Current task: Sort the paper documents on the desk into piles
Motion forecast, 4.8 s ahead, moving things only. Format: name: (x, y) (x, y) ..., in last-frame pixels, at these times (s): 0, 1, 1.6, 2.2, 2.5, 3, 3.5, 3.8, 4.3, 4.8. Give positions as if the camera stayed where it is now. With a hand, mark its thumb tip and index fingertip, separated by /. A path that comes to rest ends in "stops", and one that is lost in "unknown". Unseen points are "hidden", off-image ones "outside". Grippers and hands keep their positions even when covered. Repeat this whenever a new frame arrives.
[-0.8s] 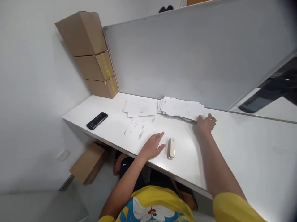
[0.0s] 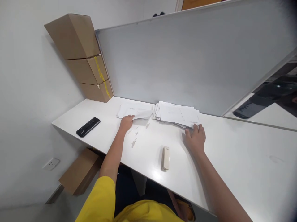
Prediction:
white sheets with lines of text: (138, 112) (149, 118) (147, 117) (150, 134) (146, 133) (147, 129) (151, 131) (150, 131) (150, 133) (185, 189)
left hand: (131, 121)/(134, 117) (131, 124)/(135, 121) (130, 128)/(133, 127) (138, 146)/(141, 139) (136, 143)/(138, 136) (138, 134)/(134, 128) (135, 135)/(133, 131) (135, 135)/(134, 134) (134, 136)/(132, 133) (132, 133)/(132, 130)
right hand: (185, 131)/(192, 124) (185, 131)/(189, 126) (185, 131)/(186, 125) (169, 138)/(165, 132) (165, 140)/(161, 135) (167, 137)/(167, 127) (170, 137)/(167, 133) (169, 138)/(166, 135) (168, 137)/(165, 135) (199, 189)/(190, 184)

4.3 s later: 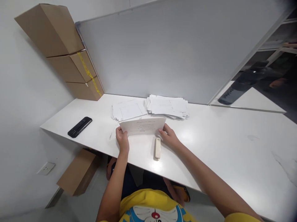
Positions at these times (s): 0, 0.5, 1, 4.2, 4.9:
white sheets with lines of text: (142, 126) (175, 173) (183, 184) (171, 108) (171, 108)
left hand: (127, 131)/(124, 129) (124, 129)/(124, 125) (154, 144)/(153, 133) (122, 124)/(125, 118) (125, 123)/(127, 117)
right hand: (159, 129)/(156, 127) (187, 172)/(180, 169) (207, 190)/(198, 185) (192, 133)/(193, 130) (188, 133)/(189, 131)

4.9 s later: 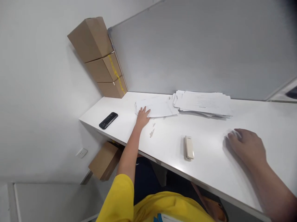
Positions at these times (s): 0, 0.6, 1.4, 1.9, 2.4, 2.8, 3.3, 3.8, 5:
white sheets with rectangular outline: (159, 106) (158, 107) (156, 109) (159, 108) (160, 102) (143, 109) (141, 140) (142, 143) (131, 152)
left hand: (147, 117)/(149, 111) (146, 117)/(149, 115) (145, 118)/(149, 115) (144, 118)/(149, 114) (145, 111)/(146, 108) (135, 111)/(137, 109) (136, 150)/(133, 146) (140, 157)/(138, 154) (124, 165)/(133, 157)
right hand: (227, 132)/(228, 130) (226, 132)/(225, 132) (226, 132)/(223, 132) (226, 131)/(223, 131) (227, 131)/(225, 130) (228, 130)/(224, 129) (158, 164)/(150, 152) (163, 161)/(161, 163) (161, 140)/(144, 148)

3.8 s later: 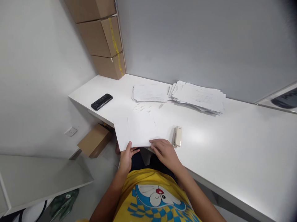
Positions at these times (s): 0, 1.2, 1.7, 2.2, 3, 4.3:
white sheets with rectangular outline: (136, 128) (125, 135) (158, 139) (152, 140) (159, 133) (192, 165)
left hand: (132, 141)/(130, 138) (115, 147)/(125, 140) (131, 143)/(144, 138) (132, 148)/(134, 138) (137, 131)/(129, 118) (164, 150)/(169, 140)
right hand: (153, 146)/(150, 148) (155, 127)/(137, 133) (178, 136)/(169, 137) (164, 146)/(162, 140) (176, 148)/(172, 145) (217, 176)/(214, 172)

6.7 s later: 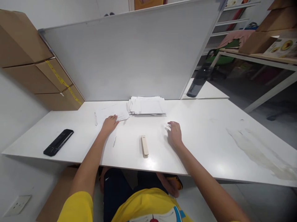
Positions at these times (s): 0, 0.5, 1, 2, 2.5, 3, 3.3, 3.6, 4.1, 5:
white sheets with circular drawings: (114, 113) (115, 113) (96, 118) (117, 155) (121, 138) (149, 157) (152, 156) (161, 177) (171, 172) (173, 161)
left hand: (118, 121)/(117, 117) (115, 117)/(116, 119) (92, 127)/(92, 131) (113, 144)/(116, 134) (110, 143)/(107, 139) (128, 161)/(120, 146) (130, 160)/(129, 152) (129, 160)/(130, 153) (148, 157)/(152, 145) (149, 156)/(152, 148)
right hand: (173, 123)/(168, 124) (172, 122)/(166, 125) (171, 123)/(166, 126) (167, 127)/(164, 128) (153, 150)/(146, 137) (162, 160)/(158, 156) (172, 160)/(168, 158) (182, 173)/(177, 170) (190, 175)/(186, 169) (193, 163)/(190, 156)

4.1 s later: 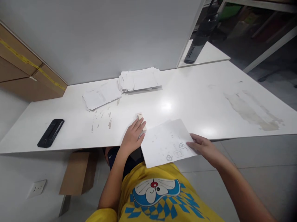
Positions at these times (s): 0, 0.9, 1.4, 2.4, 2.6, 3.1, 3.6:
white sheets with circular drawings: (168, 143) (168, 134) (182, 126) (148, 86) (143, 81) stops
white sheets with printed table: (103, 95) (103, 95) (103, 95) (103, 95) (103, 95) (100, 95) (98, 113)
left hand: (144, 134)/(147, 122) (145, 133)/(148, 124) (146, 134)/(148, 124) (132, 118)/(132, 109) (106, 106)/(104, 100) (99, 107)/(101, 108) (99, 130)/(99, 126)
right hand: (184, 142)/(181, 138) (188, 132)/(184, 126) (199, 127)/(200, 124) unknown

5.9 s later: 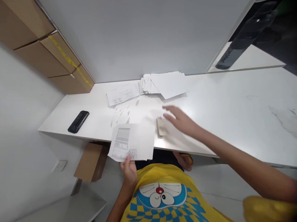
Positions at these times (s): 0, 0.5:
white sheets with printed table: (131, 142) (159, 133)
left hand: (130, 155)/(127, 147) (128, 134)/(119, 127)

